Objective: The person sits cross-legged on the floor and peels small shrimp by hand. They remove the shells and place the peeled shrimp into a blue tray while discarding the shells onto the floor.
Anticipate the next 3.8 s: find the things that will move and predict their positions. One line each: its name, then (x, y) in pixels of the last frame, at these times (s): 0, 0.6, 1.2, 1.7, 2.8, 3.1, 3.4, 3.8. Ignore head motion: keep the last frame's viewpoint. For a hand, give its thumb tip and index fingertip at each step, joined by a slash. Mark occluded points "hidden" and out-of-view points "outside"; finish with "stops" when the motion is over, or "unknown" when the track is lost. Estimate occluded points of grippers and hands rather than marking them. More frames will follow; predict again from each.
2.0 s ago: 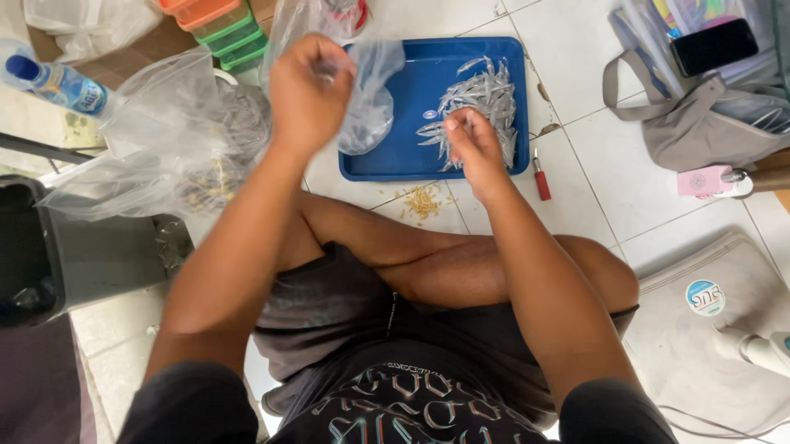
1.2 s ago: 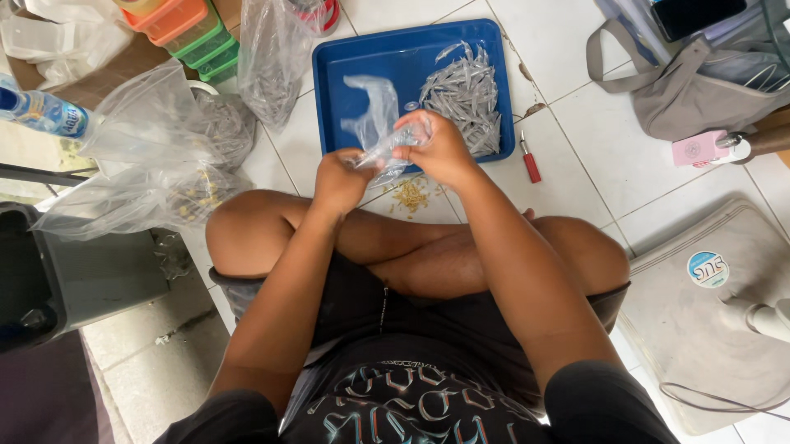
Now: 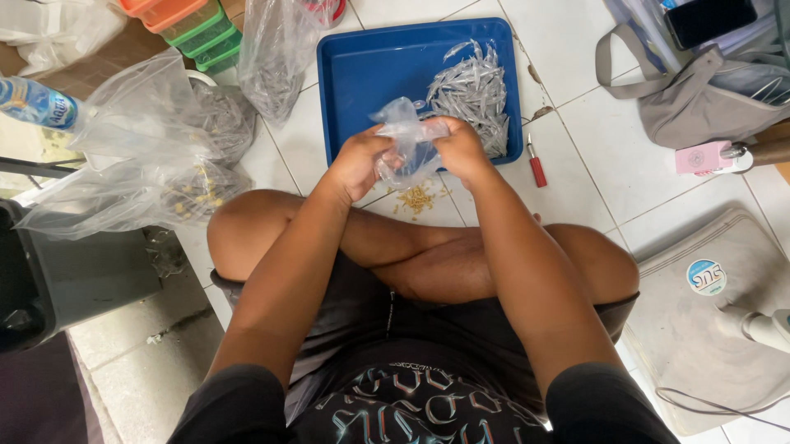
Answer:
small clear plastic bag: (407, 142) (401, 133) (400, 143) (392, 137) (397, 146) (387, 136) (360, 127) (356, 128)
left hand: (396, 141)/(401, 132) (380, 140)/(376, 127) (374, 128)/(376, 132) (368, 138)/(366, 136) (376, 180)/(379, 175) (367, 176)/(365, 172) (349, 165)/(352, 165) (363, 157)/(374, 148)
right hand: (434, 140)/(424, 126) (424, 142)/(432, 147) (437, 145)/(440, 146) (411, 133)/(442, 102) (408, 158)/(423, 144) (405, 151)/(421, 134) (382, 145)/(391, 129) (398, 134)/(388, 122)

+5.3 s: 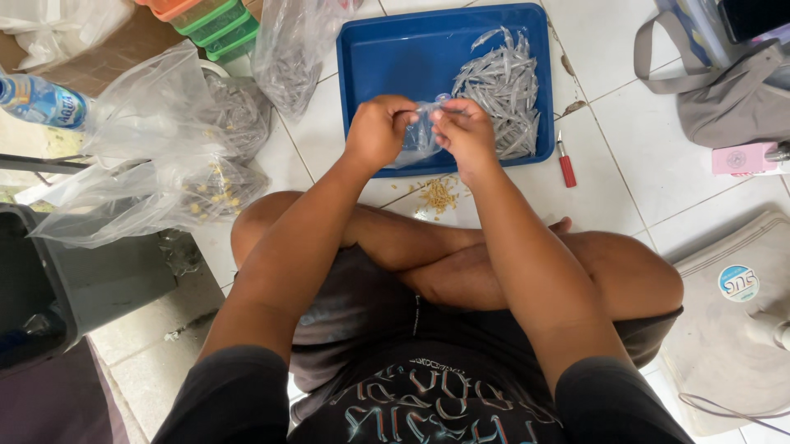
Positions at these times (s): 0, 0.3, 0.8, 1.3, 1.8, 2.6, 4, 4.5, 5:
small clear plastic bag: (415, 141) (415, 141) (415, 141) (402, 132) (406, 128) (431, 135) stops
small silvery dried fish: (425, 111) (422, 106) (449, 88) hidden hidden hidden hidden hidden hidden
small silvery dried fish: hidden hidden hidden hidden hidden (433, 126) (494, 132) hidden hidden
left hand: (416, 111)/(417, 109) (410, 107)/(410, 107) (345, 74)/(349, 77) (376, 126)/(369, 116) (380, 123)/(375, 115) (444, 128)/(441, 120) (401, 132)/(404, 130) (416, 121)/(415, 114) (438, 127)/(448, 112)
right hand: (437, 112)/(444, 108) (438, 115)/(435, 102) (471, 91)/(470, 85) (423, 129)/(417, 121) (487, 132)/(486, 130) (446, 131)/(444, 117) (496, 141)/(490, 134) (472, 140)/(480, 146) (453, 119)/(449, 120)

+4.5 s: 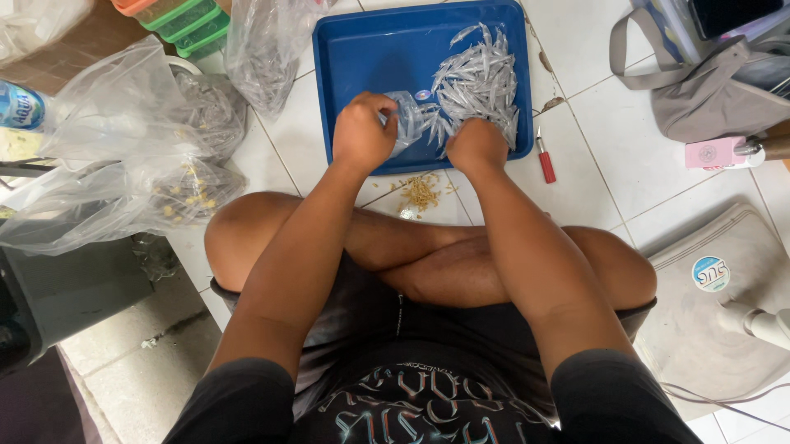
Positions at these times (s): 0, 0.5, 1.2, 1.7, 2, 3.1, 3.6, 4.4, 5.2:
small silvery dried fish: hidden (419, 119) (425, 95) (425, 107) (480, 127) hidden hidden hidden hidden
left hand: (395, 118)/(393, 111) (416, 125)/(425, 109) (400, 103)/(400, 96) (414, 114)/(409, 101) (387, 122)/(388, 117) (414, 112)/(417, 104) (419, 114)/(418, 104) (394, 111)/(395, 106) (371, 108)/(376, 107)
right hand: (452, 137)/(460, 143) (431, 116)/(427, 118) (451, 101)/(452, 94) (441, 111)/(442, 102) (474, 133)/(474, 129) (423, 121)/(428, 102) (428, 110)/(430, 105) (448, 105)/(447, 99) (432, 152)/(433, 157)

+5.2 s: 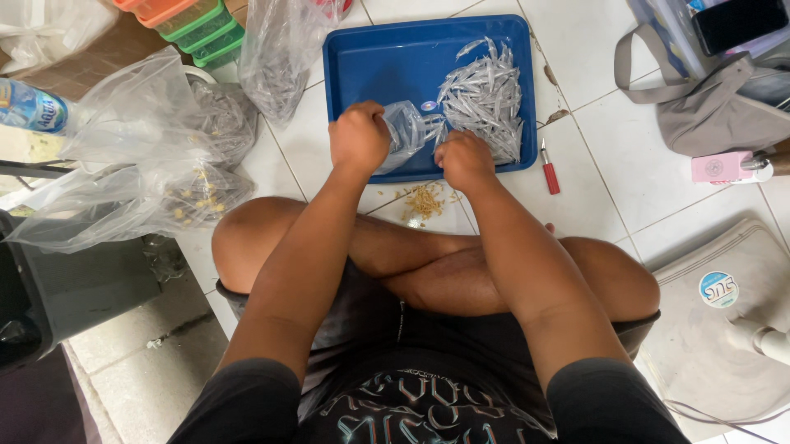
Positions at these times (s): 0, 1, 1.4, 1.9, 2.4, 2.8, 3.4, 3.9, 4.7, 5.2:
small silvery dried fish: (441, 138) (424, 123) (433, 108) (482, 132) hidden hidden hidden hidden hidden hidden
small silvery dried fish: hidden hidden hidden hidden hidden (445, 101) (427, 119) (434, 108) hidden hidden
left hand: (377, 116)/(382, 115) (423, 125)/(425, 118) (414, 119)/(416, 110) (387, 123)/(392, 121) (378, 142)/(375, 143) (394, 116)/(397, 118) (425, 124)/(425, 114) (417, 119)/(418, 110) (386, 142)/(385, 144) (402, 132)/(399, 129)
right hand: (437, 160)/(438, 165) (422, 127)/(429, 123) (454, 106)/(458, 106) (479, 138)/(473, 131) (476, 141)/(472, 140) (464, 104)/(467, 94) (426, 121)/(431, 112) (450, 107)/(455, 99) (445, 147)/(455, 151) (462, 148)/(466, 149)

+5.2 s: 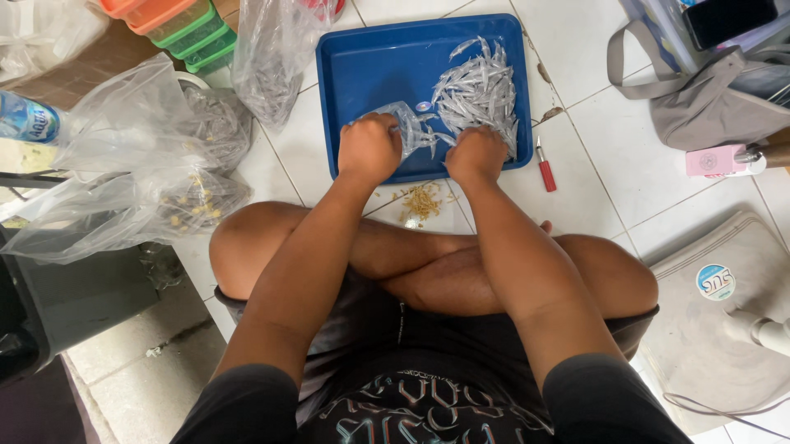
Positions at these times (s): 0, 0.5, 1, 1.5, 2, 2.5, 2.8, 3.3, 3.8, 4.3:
small silvery dried fish: (446, 138) (417, 127) (424, 107) (423, 105) (453, 135) hidden hidden hidden hidden hidden
small silvery dried fish: hidden hidden hidden hidden hidden hidden (432, 144) (444, 92) (413, 114) (422, 111)
left hand: (396, 133)/(393, 129) (421, 133)/(422, 118) (406, 117)/(408, 107) (400, 113)/(403, 105) (378, 129)/(383, 129) (371, 146)/(375, 150) (372, 143)/(376, 147) (396, 119)/(396, 108) (418, 122)/(410, 98) (406, 118)/(406, 107)
right hand: (457, 147)/(461, 148) (422, 128)/(421, 118) (442, 107)/(445, 98) (438, 109)/(446, 102) (445, 139)/(448, 134) (440, 149)/(436, 143) (443, 143)/(441, 144) (470, 104)/(462, 101) (439, 114)/(434, 114) (450, 108)/(442, 108)

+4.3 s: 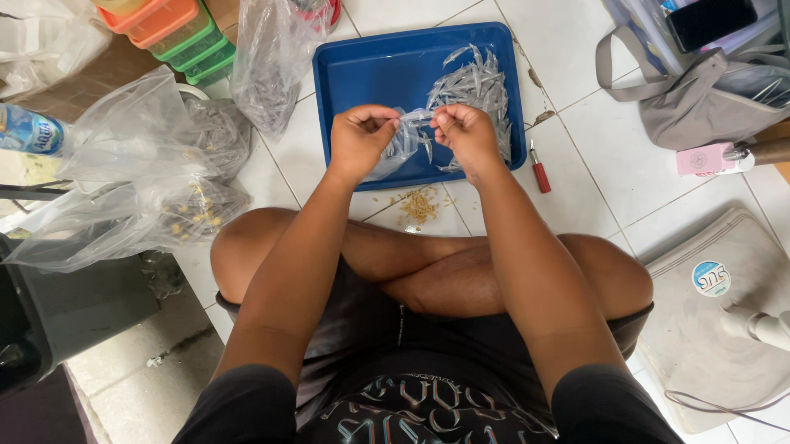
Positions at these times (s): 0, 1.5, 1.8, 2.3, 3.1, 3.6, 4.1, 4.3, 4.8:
small silvery dried fish: hidden (422, 132) (431, 95) (418, 119) (425, 125) (426, 121) hidden hidden hidden
small silvery dried fish: (427, 148) (427, 148) (427, 148) (427, 148) (427, 148) (427, 148) (427, 148) (427, 148) (438, 133)
left hand: (399, 123)/(399, 112) (382, 140)/(382, 136) (387, 122)/(392, 115) (383, 111)/(402, 107) (412, 125)/(411, 117) (412, 126)/(409, 115) (374, 147)/(378, 148) (374, 150)/(375, 151) (374, 120)/(373, 120)
right hand: (442, 113)/(434, 113) (438, 136)/(437, 137) (446, 110)/(443, 111) (443, 127)/(438, 132) (446, 127)/(443, 133) (449, 125)/(446, 130) (438, 147)/(430, 136) (437, 152)/(422, 141) (435, 144)/(433, 138)

